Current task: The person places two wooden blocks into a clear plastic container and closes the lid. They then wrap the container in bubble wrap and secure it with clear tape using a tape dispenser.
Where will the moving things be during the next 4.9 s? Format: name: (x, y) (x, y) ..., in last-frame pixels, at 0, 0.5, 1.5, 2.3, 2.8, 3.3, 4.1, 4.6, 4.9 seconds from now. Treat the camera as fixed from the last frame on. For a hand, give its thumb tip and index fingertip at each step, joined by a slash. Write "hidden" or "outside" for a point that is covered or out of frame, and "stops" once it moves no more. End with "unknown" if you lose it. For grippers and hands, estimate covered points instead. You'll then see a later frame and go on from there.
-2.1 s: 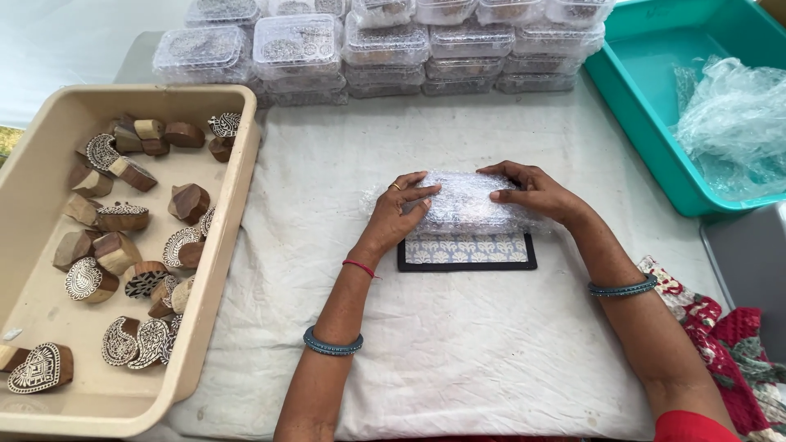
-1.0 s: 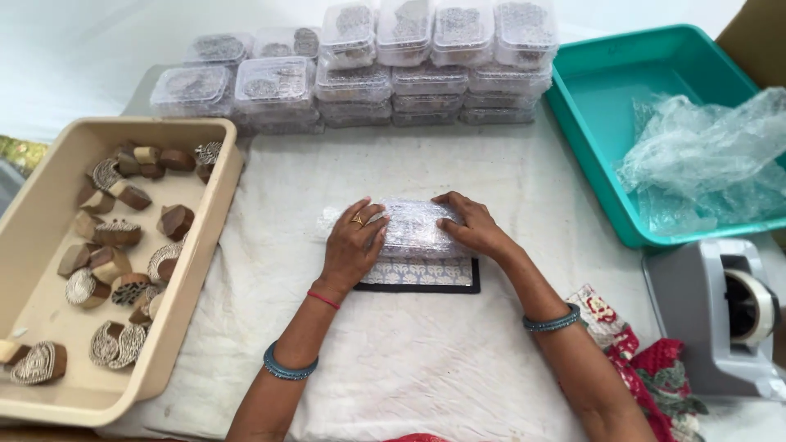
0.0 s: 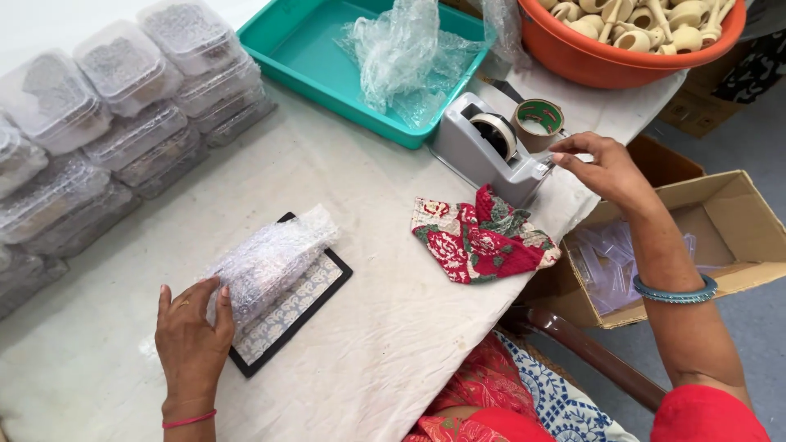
bubble-wrapped clear plastic container: (258, 273) (261, 271) (256, 271) (247, 279) (240, 283) (238, 285) (238, 280) (233, 285) (233, 286)
strip of clear tape: (542, 157) (527, 162) (547, 173) (551, 180) (549, 183) (449, 204) (258, 244) (241, 263) (234, 255)
left hand: (224, 289)/(218, 282) (234, 297)/(216, 268) (260, 296)/(243, 268) (262, 302)/(242, 278) (259, 299)/(241, 277) (268, 281)/(245, 265) (269, 285)/(243, 267) stops
right hand: (555, 159)/(553, 151) (543, 167)/(540, 168) (557, 182)/(556, 184) (560, 189)/(560, 191) (561, 188)/(560, 188) unknown

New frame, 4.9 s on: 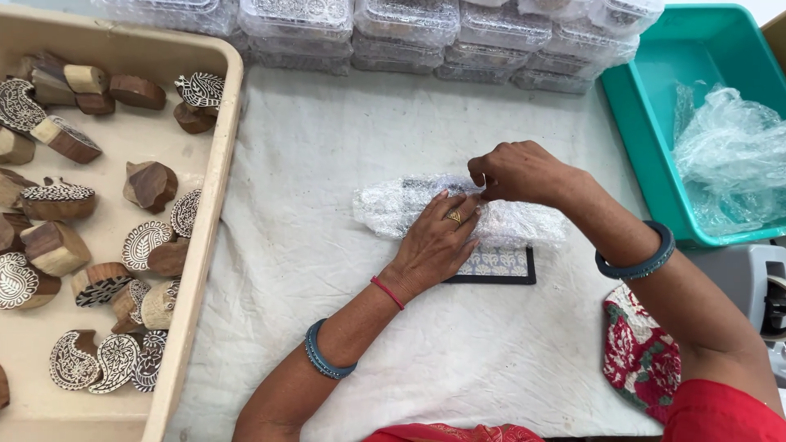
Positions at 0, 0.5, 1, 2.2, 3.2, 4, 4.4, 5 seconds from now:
bubble-wrapped clear plastic container: (457, 212) (462, 214) (479, 212) (454, 209) (462, 206) (474, 209) (476, 216) (470, 210)
left hand: (477, 242)/(476, 211) (476, 243)/(478, 212) (476, 218)/(468, 170) (400, 206)/(373, 184) (384, 179)/(382, 176) (437, 162)/(432, 165) (457, 165)/(448, 173) (451, 236)/(405, 173)
right hand: (481, 197)/(487, 183) (506, 167)/(519, 162) (503, 222)/(513, 178) (425, 197)/(433, 171) (426, 199)/(424, 187) (452, 192)/(443, 182) (450, 200)/(454, 158) (460, 197)/(470, 188)

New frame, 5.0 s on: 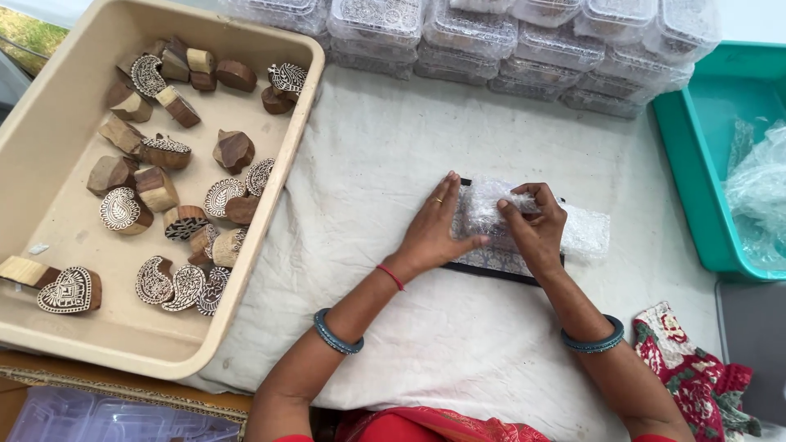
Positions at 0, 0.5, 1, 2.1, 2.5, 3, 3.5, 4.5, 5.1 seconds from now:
left hand: (487, 238)/(453, 174) (497, 241)/(485, 177) (506, 241)/(499, 191) (501, 239)/(510, 203) (501, 238)/(506, 204) (499, 239)/(509, 197) (500, 239)/(516, 211) (488, 235)/(510, 216) (496, 231)/(500, 210)
right hand: (502, 202)/(513, 195) (499, 203)/(511, 193) (510, 205)/(518, 207) (530, 193)/(534, 193) (527, 208)/(530, 198) (543, 204)/(542, 197) (526, 192)/(523, 188) (543, 209)/(528, 190) (530, 230)/(517, 198)

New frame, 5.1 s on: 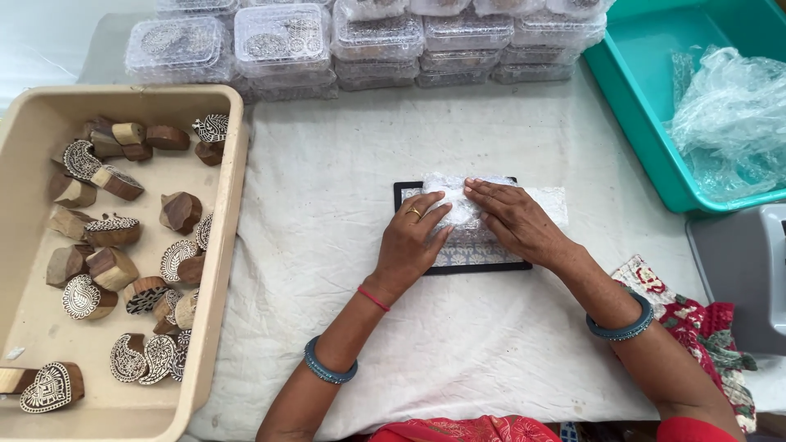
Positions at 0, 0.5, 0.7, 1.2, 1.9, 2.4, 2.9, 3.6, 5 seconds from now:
left hand: (452, 228)/(450, 207) (463, 222)/(459, 203) (461, 232)/(458, 204) (458, 202)/(450, 204) (452, 223)/(461, 187) (456, 213)/(458, 191) (456, 218)/(461, 197) (471, 234)/(465, 195) (466, 213)/(467, 190)
right hand: (486, 218)/(466, 190) (484, 218)/(466, 191) (482, 221)/(466, 195) (482, 223)/(472, 189) (470, 224)/(477, 220) (472, 218)/(475, 195) (491, 219)/(493, 207) (478, 215)/(484, 219) (475, 223)/(476, 191)

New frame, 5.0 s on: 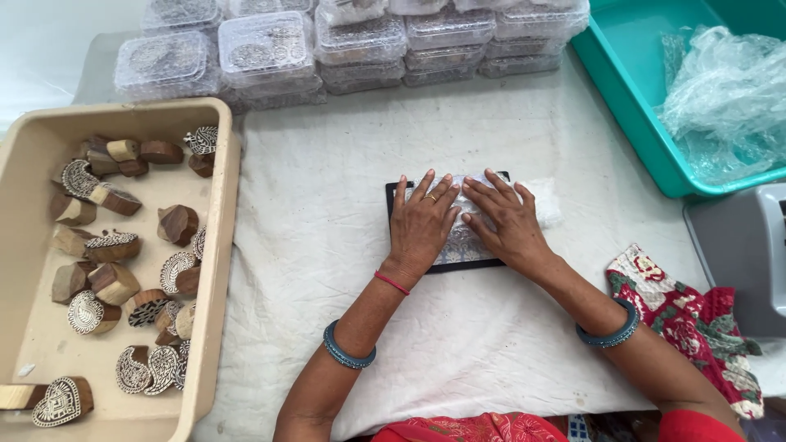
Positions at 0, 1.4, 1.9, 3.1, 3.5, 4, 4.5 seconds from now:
left hand: (457, 210)/(457, 187) (452, 215)/(455, 190) (452, 215)/(455, 189) (452, 235)/(499, 194) (451, 235)/(498, 192) (450, 236)/(496, 192) (451, 242)/(498, 191)
right hand: (466, 219)/(466, 187) (514, 224)/(512, 195) (509, 204)/(512, 179) (509, 190)/(512, 184) (557, 154)/(548, 157) (541, 141)/(533, 134) (515, 184)/(507, 179)

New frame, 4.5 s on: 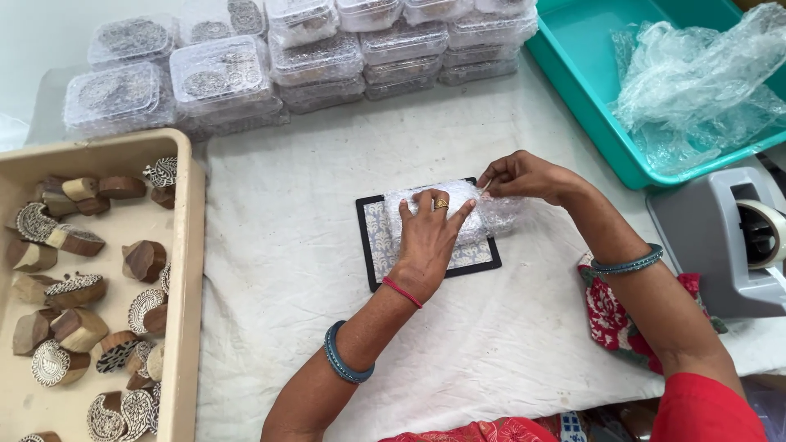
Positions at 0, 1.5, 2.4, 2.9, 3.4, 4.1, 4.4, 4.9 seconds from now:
left hand: (430, 252)/(472, 199) (429, 253)/(472, 200) (432, 255)/(472, 198) (433, 252)/(472, 200) (436, 243)/(468, 197) (430, 229)/(443, 208) (432, 228)/(444, 205) (435, 231)/(448, 217)
right hand: (488, 190)/(480, 185) (507, 162)/(504, 151) (489, 201)/(491, 180) (490, 203)/(489, 187) (472, 199)/(478, 186) (475, 213)/(470, 196) (463, 215)/(457, 197) (453, 218)/(449, 196)

